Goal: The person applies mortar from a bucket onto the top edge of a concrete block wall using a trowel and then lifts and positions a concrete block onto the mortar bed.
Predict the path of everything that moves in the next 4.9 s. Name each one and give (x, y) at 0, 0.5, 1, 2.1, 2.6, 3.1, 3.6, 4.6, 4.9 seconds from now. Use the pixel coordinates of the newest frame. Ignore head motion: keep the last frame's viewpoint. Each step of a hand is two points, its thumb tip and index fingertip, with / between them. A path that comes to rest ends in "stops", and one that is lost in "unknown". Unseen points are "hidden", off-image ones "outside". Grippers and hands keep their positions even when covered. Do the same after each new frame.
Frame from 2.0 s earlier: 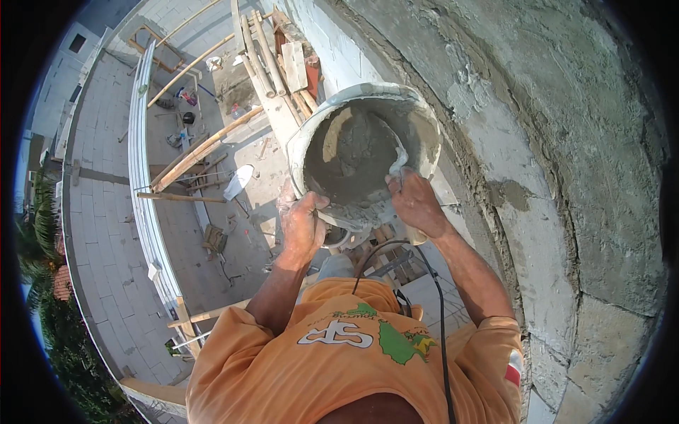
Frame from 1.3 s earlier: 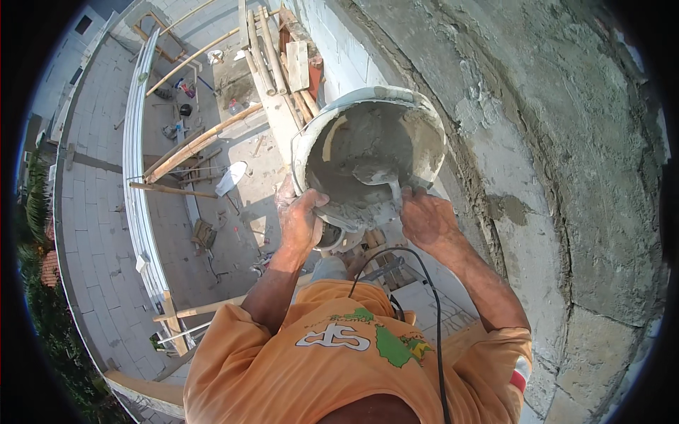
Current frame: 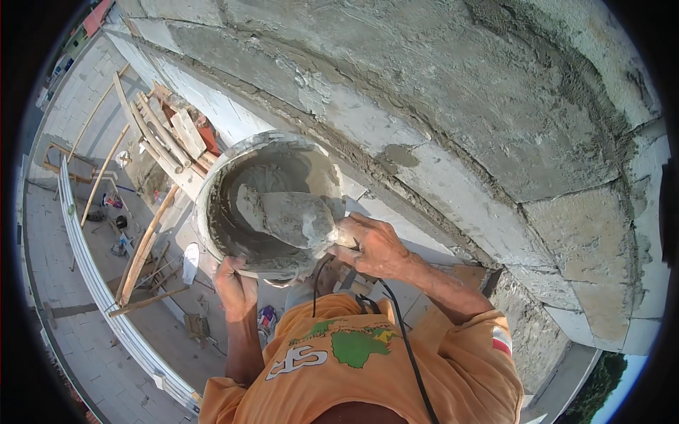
white mortar bucket: (272, 207) (329, 216) (330, 221) (351, 224) (351, 225) (343, 223) (337, 225) (259, 228) (258, 224)
trowel with wooden handle: (324, 230) (461, 205) (490, 196) (489, 193) (478, 215) (473, 190) (517, 210) (514, 214) (426, 199)
left hand: (239, 261)/(232, 236) (294, 257)/(287, 234) (299, 258)/(293, 235) (313, 261)/(311, 234) (314, 263)/(321, 243) (303, 258)/(303, 243) (296, 261)/(295, 242) (236, 267)/(234, 264) (233, 263)/(233, 257)
right hand: (340, 252)/(340, 228) (461, 236)/(467, 234) (487, 228)/(492, 233) (487, 225)/(490, 233) (467, 249)/(481, 249) (461, 225)/(465, 229) (495, 242)/(492, 240) (496, 245)/(498, 247) (423, 226)/(436, 225)

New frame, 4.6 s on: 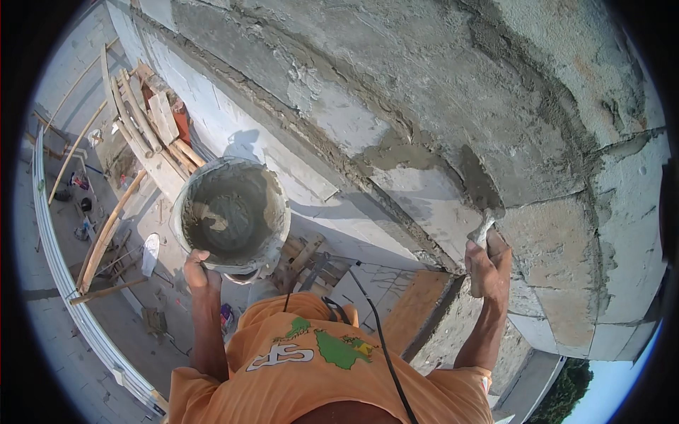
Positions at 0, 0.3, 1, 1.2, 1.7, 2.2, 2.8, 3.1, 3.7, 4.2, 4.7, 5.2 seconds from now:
white mortar bucket: (231, 216) (231, 211) (204, 218) (206, 210) (212, 209) (238, 208) (236, 208) (245, 206) (242, 198) (238, 183) (235, 200) (241, 220)
trowel with wooden handle: (486, 219) (401, 201) (400, 210) (407, 196) (424, 217) (451, 222) (422, 203) (401, 188) (340, 196) (293, 171) (267, 165) (293, 207)
left hand: (205, 254)/(203, 250) (203, 250)/(203, 243) (178, 256)/(176, 237) (177, 250)/(178, 230) (182, 246)/(181, 227) (207, 240)/(205, 239) (213, 245)/(210, 243) (215, 249)/(216, 244) (223, 241)/(215, 215) (217, 232)/(202, 201) (223, 233)/(198, 204) (235, 249)/(211, 218)
right hand: (468, 246)/(469, 248) (397, 226)/(408, 227) (395, 236)/(404, 232) (400, 221)/(406, 216) (419, 243)/(424, 244) (439, 242)/(442, 243) (414, 229)/(422, 234) (398, 210)/(401, 208) (354, 224)/(361, 210) (326, 187)/(321, 168) (294, 173)/(292, 160) (297, 217)/(303, 207)

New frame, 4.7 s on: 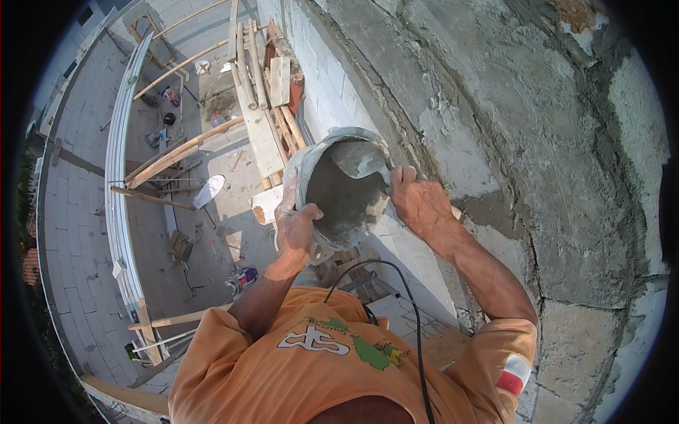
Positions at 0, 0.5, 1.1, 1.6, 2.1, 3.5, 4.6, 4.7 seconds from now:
white mortar bucket: (339, 188) (336, 207) (340, 198) (327, 182) (333, 175) (319, 163) (310, 163) (310, 158)
trowel with wooden handle: (382, 172) (380, 219) (371, 209) (365, 198) (338, 195) (339, 142) (345, 156) (345, 154)
left hand: (315, 210)/(303, 173) (318, 229)/(307, 191) (318, 222)/(309, 186) (300, 209)/(294, 176) (302, 212)/(294, 175) (276, 196)/(269, 171) (278, 201)/(270, 175) (281, 200)/(269, 168)
right hand: (402, 191)/(405, 179) (380, 229)/(388, 223) (371, 236)/(377, 233) (372, 217)/(380, 216) (344, 221)/(355, 216) (354, 175)/(356, 171) (355, 189)/(358, 190) (354, 188)/(357, 189)

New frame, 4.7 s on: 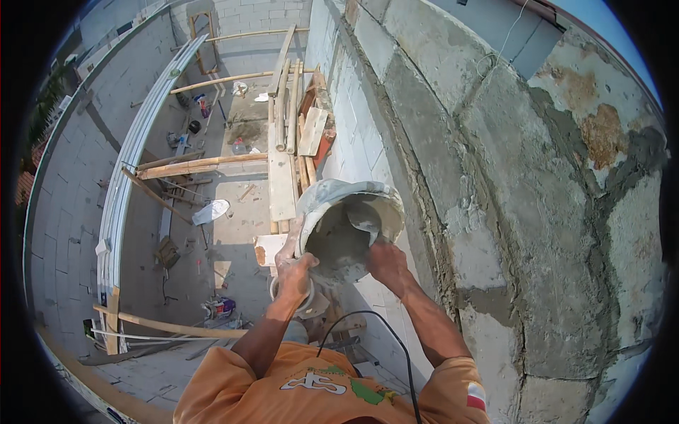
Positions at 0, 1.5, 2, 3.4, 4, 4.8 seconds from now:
white mortar bucket: (348, 229) (340, 221) (345, 225) (315, 236) (325, 243) (330, 251)
trowel with wooden handle: (372, 230) (383, 232) (381, 220) (402, 277) (441, 267) (447, 261)
left hand: (312, 260)/(308, 228) (310, 249)/(300, 209) (318, 250)/(309, 209) (280, 258)/(276, 233) (291, 260)/(290, 237) (296, 266)/(295, 239)
right hand: (374, 262)/(376, 264) (396, 259)/(402, 243) (392, 231)/(392, 223) (393, 300)/(402, 298) (435, 273)/(430, 276) (440, 271)/(435, 274)

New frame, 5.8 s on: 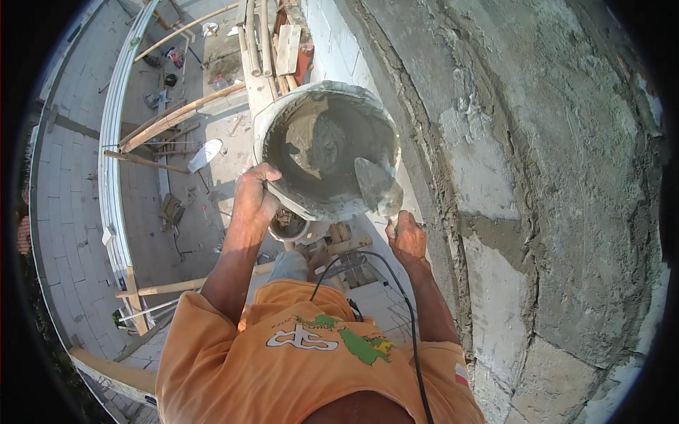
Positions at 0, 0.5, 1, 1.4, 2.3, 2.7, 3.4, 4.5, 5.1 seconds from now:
white mortar bucket: (328, 151) (308, 130) (304, 150) (302, 162) (285, 172) (264, 176) (290, 174) (333, 187) (357, 205)
trowel with wooden handle: (388, 206) (422, 239) (371, 219) (378, 209) (421, 177) (436, 179) (429, 272) (375, 225) (387, 252)
left hand: (275, 173)/(275, 165) (254, 163)/(251, 135) (258, 209)/(245, 170) (245, 221)/(230, 185) (247, 211)/(237, 180) (228, 215)/(219, 187) (248, 187)/(250, 177) (299, 183)/(304, 173) (322, 194)/(329, 187)
right hand: (391, 227)/(401, 222) (411, 261)/(422, 257) (370, 244)/(382, 235) (375, 233)/(388, 225) (405, 195)/(416, 196) (426, 189)/(420, 192) (414, 290)/(418, 289) (369, 244)/(373, 242) (382, 262)/(384, 260)

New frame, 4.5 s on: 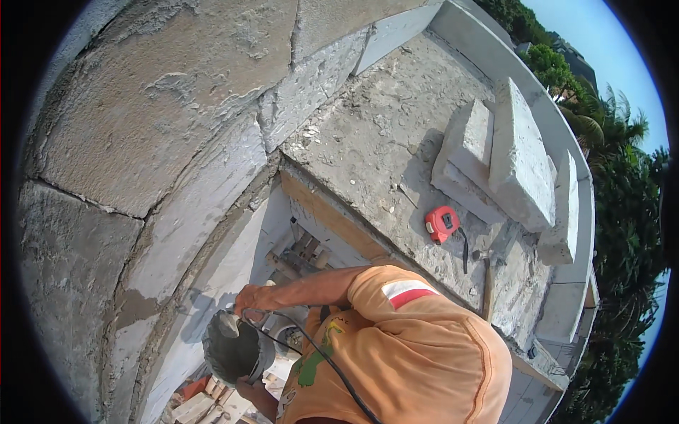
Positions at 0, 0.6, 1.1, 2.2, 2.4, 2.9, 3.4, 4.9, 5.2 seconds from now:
white mortar bucket: (238, 350) (237, 323) (238, 313) (232, 322) (231, 333) (242, 327) (238, 329) (275, 243) (311, 210)
trowel with wooden handle: (233, 322) (246, 297) (245, 291) (239, 304) (237, 310) (241, 308) (236, 312) (303, 231) (345, 206)
left hand: (254, 377)/(245, 378) (248, 356)/(240, 355) (257, 355)/(250, 354) (250, 355)/(241, 355) (255, 364)/(247, 365) (264, 353)/(253, 352) (271, 352)/(260, 353) (237, 300)/(235, 293) (248, 261)/(247, 225)
right hand: (251, 315)/(247, 312) (257, 295)/(256, 292) (332, 263)/(326, 247) (369, 186)/(387, 168) (360, 185)/(376, 167) (343, 174)/(356, 153) (333, 172)/(343, 150) (357, 192)/(372, 170) (404, 193)/(407, 179)

